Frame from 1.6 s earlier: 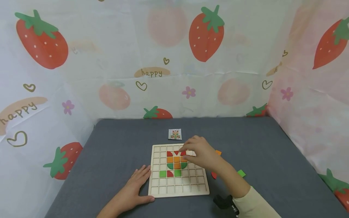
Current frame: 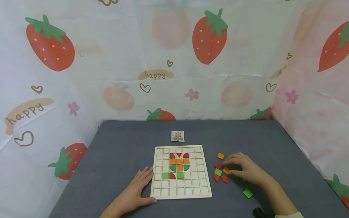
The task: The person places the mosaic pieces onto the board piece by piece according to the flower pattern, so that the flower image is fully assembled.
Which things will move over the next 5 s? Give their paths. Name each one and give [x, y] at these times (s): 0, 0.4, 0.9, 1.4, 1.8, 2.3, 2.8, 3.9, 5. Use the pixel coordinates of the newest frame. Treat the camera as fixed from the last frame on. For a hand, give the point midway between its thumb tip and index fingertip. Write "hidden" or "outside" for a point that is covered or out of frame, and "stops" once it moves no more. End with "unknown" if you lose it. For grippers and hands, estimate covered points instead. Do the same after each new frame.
orange square tile: [226, 171] [226, 171] [226, 171] [226, 171] [226, 171] [227, 172] [227, 171] [192, 158] [174, 176]
right hand: [218, 165] [219, 167] [219, 167] [218, 167] [218, 168] [219, 169] [220, 167] [187, 157] [170, 172]

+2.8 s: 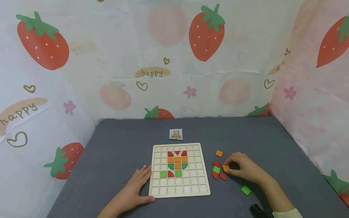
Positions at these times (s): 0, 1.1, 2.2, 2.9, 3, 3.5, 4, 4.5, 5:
orange square tile: [226, 168] [190, 157] [172, 174] [171, 181] stops
right hand: [218, 165] [185, 155] [168, 170] [167, 176] [167, 176] [166, 178] [166, 178] [166, 177] [189, 160]

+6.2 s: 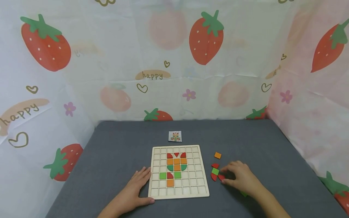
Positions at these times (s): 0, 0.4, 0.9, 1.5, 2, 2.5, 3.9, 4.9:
red quarter-circle tile: [221, 177] [222, 178] [221, 179] [220, 179] [220, 177] [204, 167] [163, 175] [163, 182]
right hand: [215, 173] [215, 175] [214, 176] [213, 176] [213, 174] [199, 165] [161, 171] [160, 178]

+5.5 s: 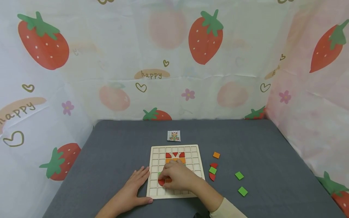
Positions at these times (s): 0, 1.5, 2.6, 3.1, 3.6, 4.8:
green square tile: [213, 170] [213, 170] [213, 171] [213, 171] [213, 172] [203, 162]
right hand: [159, 178] [203, 163] [206, 168] [206, 168] [207, 169] [197, 159]

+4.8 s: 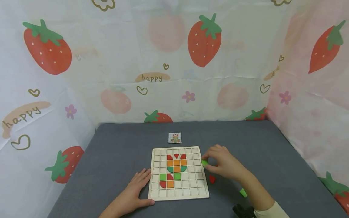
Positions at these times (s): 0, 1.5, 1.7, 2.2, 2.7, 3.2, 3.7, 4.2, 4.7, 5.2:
green square tile: [204, 163] [178, 180] [178, 181] stops
right hand: [198, 160] [173, 176] [173, 178] [173, 180] [172, 180] [174, 177] [195, 154] [213, 158] [214, 163] [213, 164]

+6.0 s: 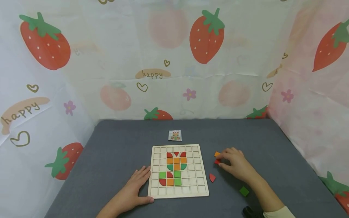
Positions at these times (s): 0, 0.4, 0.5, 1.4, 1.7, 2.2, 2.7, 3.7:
red quarter-circle tile: [217, 162] [210, 158] [207, 158] [187, 164] [185, 168] [185, 173] stops
right hand: [211, 159] [204, 156] [201, 156] [183, 161] [182, 164] [181, 169] stops

